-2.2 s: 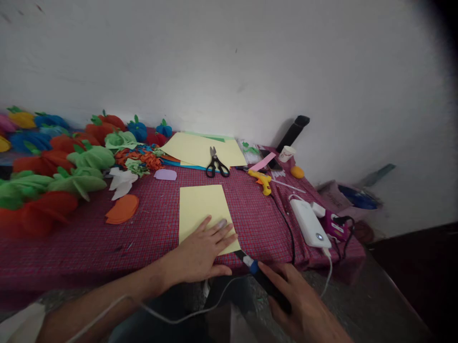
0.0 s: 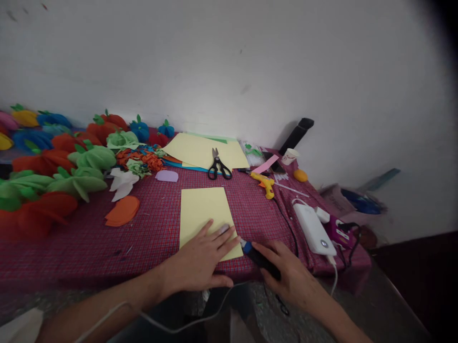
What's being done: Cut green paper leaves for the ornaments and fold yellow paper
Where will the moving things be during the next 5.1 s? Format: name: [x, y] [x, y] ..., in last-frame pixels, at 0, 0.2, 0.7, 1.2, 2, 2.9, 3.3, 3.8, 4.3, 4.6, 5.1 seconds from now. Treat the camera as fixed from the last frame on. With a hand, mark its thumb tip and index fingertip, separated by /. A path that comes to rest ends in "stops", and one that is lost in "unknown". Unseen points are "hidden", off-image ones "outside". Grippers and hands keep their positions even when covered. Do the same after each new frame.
black and blue utility knife: [259, 258] [262, 257] [261, 256] [260, 249] [258, 241] [254, 231] [250, 229] [252, 225] [247, 220] stops
left hand: [234, 288]/[243, 241] [234, 292]/[243, 241] [232, 231]/[233, 210] unknown
right hand: [269, 270]/[255, 245] [272, 267]/[258, 243] [273, 269]/[258, 244] [269, 260]/[256, 238] [266, 252]/[255, 231] [262, 240]/[251, 221] [258, 237]/[248, 219] [260, 235]/[250, 217] [254, 228]/[245, 211] stops

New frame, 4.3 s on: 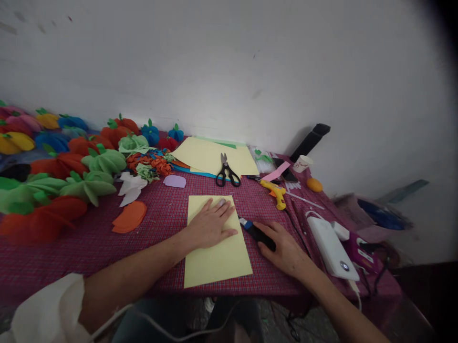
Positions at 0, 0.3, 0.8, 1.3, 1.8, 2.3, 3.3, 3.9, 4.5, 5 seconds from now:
black and blue utility knife: [257, 233] [258, 233] [258, 232] [257, 227] [253, 224] [254, 222] [250, 216] [251, 215] [261, 210] [253, 198]
right hand: [264, 242]/[254, 223] [265, 243]/[256, 223] [265, 243]/[255, 223] [263, 237]/[255, 219] [258, 233]/[250, 216] [259, 231]/[252, 214] [254, 225]/[248, 209] [256, 222]/[251, 207] [264, 218]/[260, 203] [257, 206]/[254, 195]

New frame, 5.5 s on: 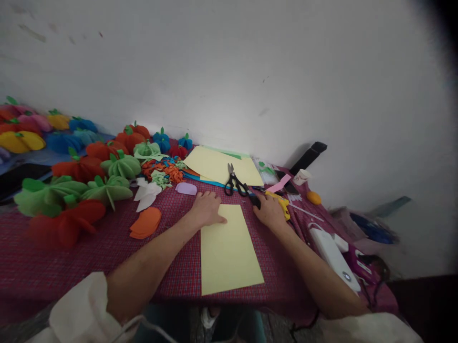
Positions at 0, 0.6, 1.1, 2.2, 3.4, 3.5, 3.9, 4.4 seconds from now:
folded yellow paper sheet: [228, 246] [232, 245] [251, 175] [237, 210] [240, 216] [239, 216] [238, 218] [232, 222]
left hand: [226, 222]/[219, 204] [219, 203]/[220, 202] [219, 177]/[209, 170] [228, 198]/[230, 203] [219, 202]/[227, 202] [218, 202]/[226, 203] [215, 203]/[222, 208] [226, 195]/[227, 199]
right hand: [255, 204]/[257, 195] [234, 208]/[232, 207] [279, 179]/[280, 175] [254, 205]/[251, 212] [259, 207]/[259, 209] [259, 207]/[258, 209] [257, 209]/[255, 211] [252, 213]/[249, 214]

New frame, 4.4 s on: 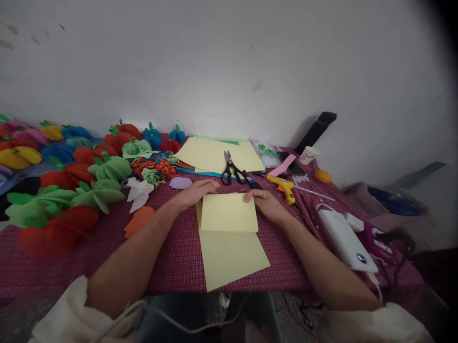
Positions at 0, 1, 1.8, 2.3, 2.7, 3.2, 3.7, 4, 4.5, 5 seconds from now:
folded yellow paper sheet: [229, 212] [226, 228] [228, 227] [230, 229] [236, 208] [228, 202] [227, 204] [229, 206] [235, 200] [234, 202]
left hand: [218, 186]/[222, 189] [222, 206]/[220, 212] [222, 207]/[220, 211] [224, 206]/[223, 211] [222, 198]/[220, 202] [221, 187]/[222, 188] [220, 186]/[221, 186] [223, 189]/[224, 190] [218, 175]/[216, 178] [221, 186]/[215, 189]
right hand: [250, 201]/[247, 203] [245, 205]/[241, 210] [246, 198]/[237, 197] [239, 202]/[239, 207] [252, 189]/[250, 192] [255, 186]/[249, 197] [250, 195]/[245, 198] [251, 193]/[246, 203] [253, 189]/[251, 197] [253, 191]/[249, 198]

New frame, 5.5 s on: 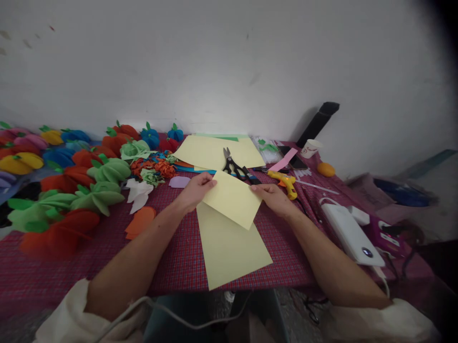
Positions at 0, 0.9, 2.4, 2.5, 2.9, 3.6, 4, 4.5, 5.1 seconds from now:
folded yellow paper sheet: [232, 198] [233, 245] [245, 212] [244, 208] [236, 189] [234, 188] [236, 186] [225, 212] [227, 214]
left hand: [218, 182]/[214, 184] [238, 214]/[230, 225] [224, 188]/[226, 202] [227, 192]/[228, 204] [224, 191]/[223, 196] [222, 195]/[223, 196] [219, 208]/[226, 198] [217, 185]/[220, 197] [223, 196]/[223, 203]
right hand: [251, 187]/[246, 196] [241, 216]/[246, 225] [256, 193]/[254, 198] [256, 192]/[254, 197] [257, 190]/[255, 197] [251, 203]/[252, 208] [252, 201]/[253, 206] [250, 221]/[252, 226] [252, 207]/[249, 213]

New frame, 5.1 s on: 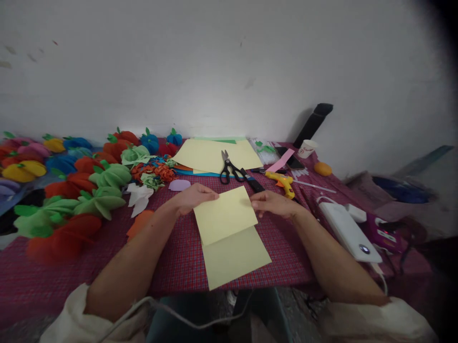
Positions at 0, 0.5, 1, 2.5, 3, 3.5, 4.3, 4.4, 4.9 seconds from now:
folded yellow paper sheet: [225, 215] [229, 232] [230, 235] [235, 226] [236, 226] [269, 220] [248, 247] [247, 248] [242, 239]
flat yellow paper sheet: [233, 252] [233, 252] [233, 252] [233, 252] [233, 252] [228, 237] [220, 173] [217, 168] [197, 162]
left hand: [221, 197]/[222, 205] [233, 204]/[230, 216] [233, 210]/[230, 219] [223, 206]/[222, 212] [222, 207]/[217, 213] [215, 211]/[213, 197] [192, 168]/[193, 170] [190, 169]/[191, 169] [177, 171]/[175, 165]
right hand: [250, 207]/[246, 214] [240, 205]/[240, 216] [238, 206]/[241, 217] [243, 200]/[243, 206] [248, 202]/[246, 208] [265, 195]/[264, 200] [248, 216]/[248, 223] [247, 216]/[248, 223] [246, 211]/[247, 216]

